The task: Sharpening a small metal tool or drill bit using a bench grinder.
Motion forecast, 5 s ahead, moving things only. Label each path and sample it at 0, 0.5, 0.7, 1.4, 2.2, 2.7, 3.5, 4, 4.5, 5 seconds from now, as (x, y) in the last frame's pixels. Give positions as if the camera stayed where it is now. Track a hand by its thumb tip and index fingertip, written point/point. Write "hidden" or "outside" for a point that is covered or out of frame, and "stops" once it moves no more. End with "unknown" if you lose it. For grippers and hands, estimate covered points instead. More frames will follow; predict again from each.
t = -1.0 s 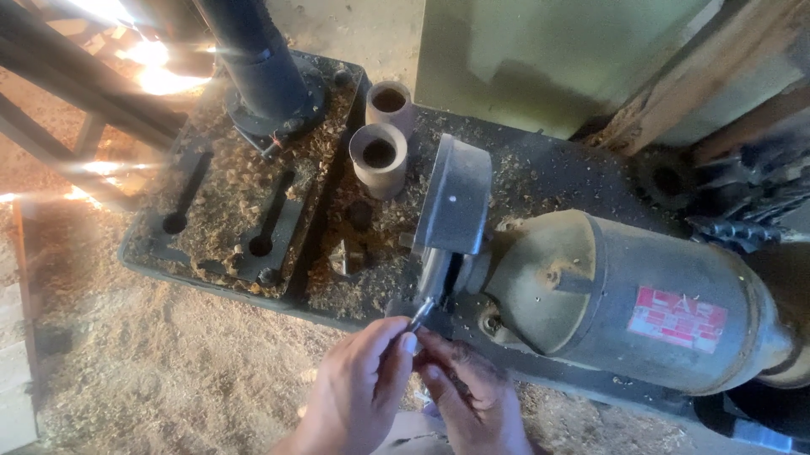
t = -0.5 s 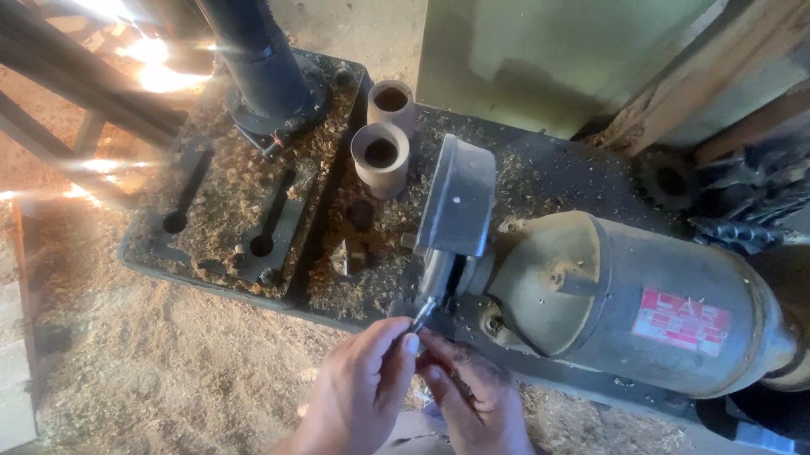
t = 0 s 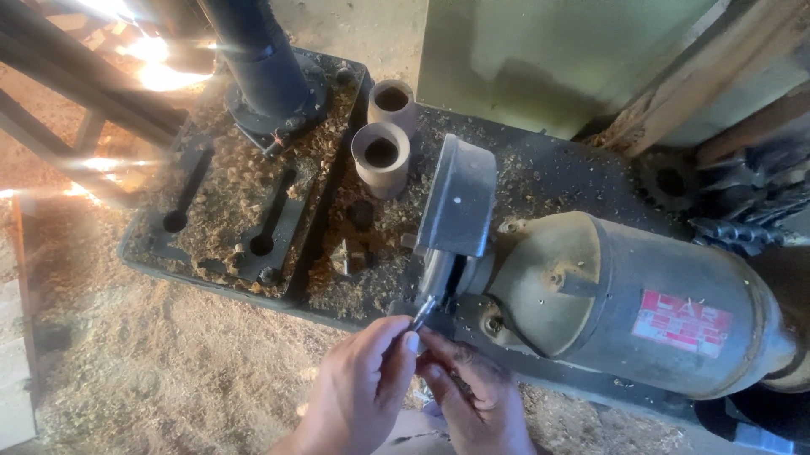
small metal drill bit: (420, 317) (420, 318) (420, 317) (420, 317) (421, 316) (422, 343) (360, 435) (331, 448) (334, 448) (358, 418)
left hand: (412, 339)/(423, 347) (412, 339)/(422, 349) (412, 340)/(428, 347) (409, 341)/(418, 343) (410, 339)/(418, 347) (404, 365)/(420, 363) (348, 449)/(382, 444) (323, 446)/(354, 452) (319, 453)/(359, 446) (338, 454)/(367, 439)
right hand: (427, 370)/(418, 328) (424, 371)/(416, 326) (427, 366)/(415, 328) (424, 370)/(413, 326) (426, 367)/(413, 335) (433, 374)/(417, 358) (360, 444)/(349, 416) outside/(319, 436) (327, 450)/(335, 435) (361, 426)/(359, 413)

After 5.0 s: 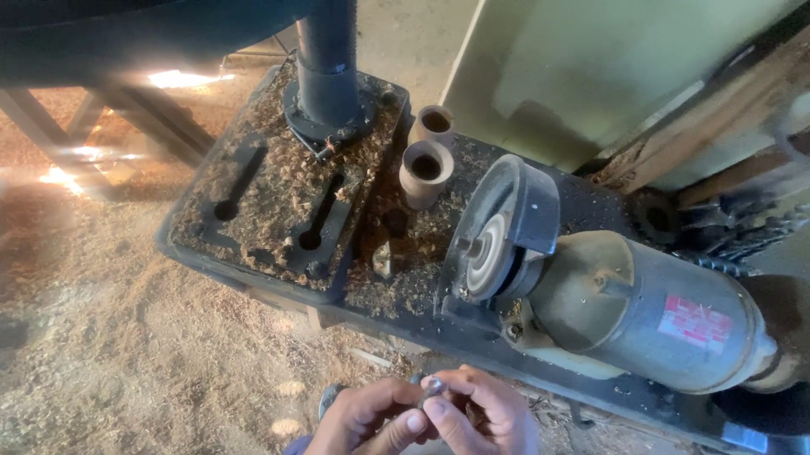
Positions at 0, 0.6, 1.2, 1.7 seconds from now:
small metal drill bit: (430, 392) (456, 350) (470, 313) (472, 310)
left hand: (427, 416)/(443, 408) (448, 370)/(445, 362) (468, 333)/(468, 327) (470, 327)/(468, 327)
right hand: (429, 400)/(421, 392) (462, 376)/(448, 354) (481, 358)/(471, 325) (482, 356)/(471, 320)

